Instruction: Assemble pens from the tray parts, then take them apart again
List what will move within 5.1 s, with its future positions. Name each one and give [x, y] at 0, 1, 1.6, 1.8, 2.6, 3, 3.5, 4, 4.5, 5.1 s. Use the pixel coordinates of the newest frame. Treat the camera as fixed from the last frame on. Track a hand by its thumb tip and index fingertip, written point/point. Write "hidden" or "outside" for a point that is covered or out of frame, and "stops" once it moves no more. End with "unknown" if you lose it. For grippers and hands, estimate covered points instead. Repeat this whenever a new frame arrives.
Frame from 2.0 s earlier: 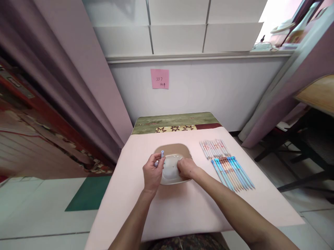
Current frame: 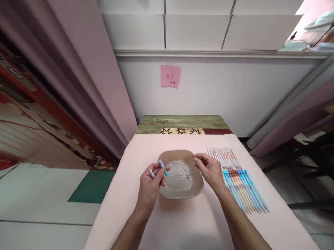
light blue pen: [161, 167] [164, 176] [168, 178] [171, 173] [178, 172] [178, 173] [177, 168] [159, 165] [160, 167] [162, 168]
left hand: [165, 167]/[164, 167] [168, 176]/[169, 171] [172, 179]/[172, 174] [175, 177]/[173, 174] [180, 175]/[182, 175] [178, 174]/[178, 170] [182, 172]/[181, 169] [164, 167]/[163, 167] [164, 169]/[163, 169] [167, 170]/[168, 167]
right hand: [195, 159]/[193, 158] [180, 168]/[177, 168] [173, 180]/[171, 176] [178, 176]/[177, 176] [185, 173]/[183, 169] [183, 178]/[181, 177] [183, 173]/[180, 171] [194, 161]/[192, 162] [184, 161]/[182, 163] [172, 159]/[172, 159]

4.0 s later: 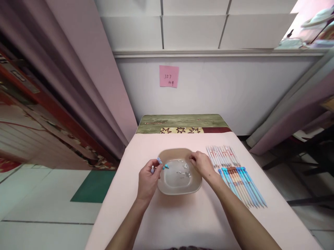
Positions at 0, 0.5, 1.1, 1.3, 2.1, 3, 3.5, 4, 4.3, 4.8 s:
light blue pen: [158, 162] [159, 164] [162, 165] [165, 167] [168, 164] [183, 162] [180, 165] [179, 165] [180, 167] [182, 169]
left hand: [163, 164]/[162, 164] [164, 166]/[163, 166] [166, 167]/[167, 164] [169, 167]/[170, 164] [172, 165]/[172, 163] [169, 167]/[172, 168] [170, 168]/[176, 167] [172, 167]/[176, 164] [173, 169]/[176, 170] [176, 169]/[181, 169]
right hand: [193, 158]/[191, 160] [183, 159]/[182, 161] [172, 157]/[171, 157] [169, 159]/[169, 160] [173, 174]/[175, 165] [189, 163]/[186, 162] [186, 166]/[182, 164] [185, 166]/[183, 164] [182, 168]/[182, 167] [183, 166]/[185, 176]

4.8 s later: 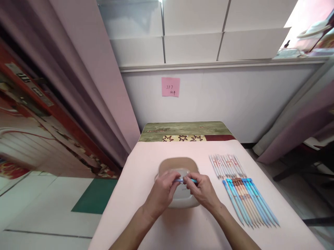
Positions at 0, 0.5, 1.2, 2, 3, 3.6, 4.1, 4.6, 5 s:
light blue pen: [184, 181] [184, 181] [186, 181] [188, 181] [184, 180] [177, 176] [179, 180] [170, 174] [145, 173]
left hand: [177, 181]/[182, 180] [180, 182]/[182, 186] [175, 186]/[184, 175] [176, 185]/[186, 182] [174, 177]/[182, 161] [178, 174]/[177, 173] [180, 176]/[179, 175] [168, 172]/[168, 172] [144, 175]/[143, 171]
right hand: [185, 177]/[187, 188] [184, 177]/[184, 184] [184, 181]/[184, 186] [184, 177]/[187, 189] [183, 177]/[184, 186] [180, 182]/[179, 179] [181, 178]/[180, 192] [181, 179]/[182, 180] [170, 176]/[170, 177]

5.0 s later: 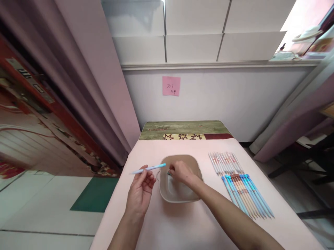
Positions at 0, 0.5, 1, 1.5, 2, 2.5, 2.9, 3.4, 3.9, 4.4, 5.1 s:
beige plastic tray: [180, 179] [180, 179] [180, 179] [180, 179] [180, 179] [180, 179] [180, 179] [180, 179] [185, 176] [170, 178] [161, 176]
light blue pen: [148, 169] [165, 181] [176, 179] [179, 180] [188, 180] [223, 191] [226, 189] [227, 191] hidden hidden hidden
small turquoise pen cap: [170, 173] [173, 168] [179, 160] [182, 168] [189, 167] [223, 172] hidden hidden hidden hidden hidden
left hand: [147, 170]/[146, 166] [166, 185]/[166, 182] [176, 191]/[171, 193] [178, 194]/[174, 195] [189, 195]/[184, 198] [191, 215]/[193, 214] [171, 218]/[172, 219] [169, 219]/[169, 221] [168, 221]/[168, 225] [168, 225]/[168, 228] [162, 223]/[163, 216]
right hand: [171, 172]/[172, 173] [175, 158]/[174, 157] [180, 158]/[180, 157] [183, 169]/[182, 165] [186, 190]/[189, 191] [221, 191]/[224, 195] [232, 196]/[231, 196] [222, 190]/[224, 193] [196, 197]/[195, 191] [188, 193]/[186, 186] [182, 187]/[182, 181]

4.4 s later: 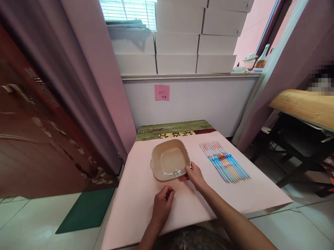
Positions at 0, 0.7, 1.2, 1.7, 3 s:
beige plastic tray: [171, 160] [163, 160] [163, 156] [160, 161] [158, 162]
left hand: [174, 192]/[174, 196] [170, 191]/[170, 188] [170, 169]/[172, 167] [170, 174]/[171, 172] [204, 176]/[205, 173]
right hand: [187, 168]/[184, 165] [181, 164]/[181, 164] [181, 163]/[179, 160] [180, 170]/[178, 161] [228, 155]/[230, 156]

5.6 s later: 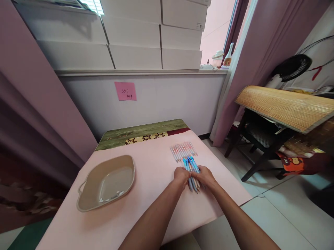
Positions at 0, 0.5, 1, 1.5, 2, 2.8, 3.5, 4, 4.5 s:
bunch of blue and tan pens: [192, 174] [188, 176] [166, 168] [123, 174] [114, 180] [113, 179] [122, 173] [122, 178] [121, 178]
right hand: [192, 172]/[195, 174] [189, 175]/[191, 176] [171, 175]/[171, 170] [124, 176]/[122, 174] [129, 182]/[119, 172] [121, 176]/[118, 174] [130, 169]/[126, 167] [133, 173]/[125, 170] [132, 174]/[125, 172]

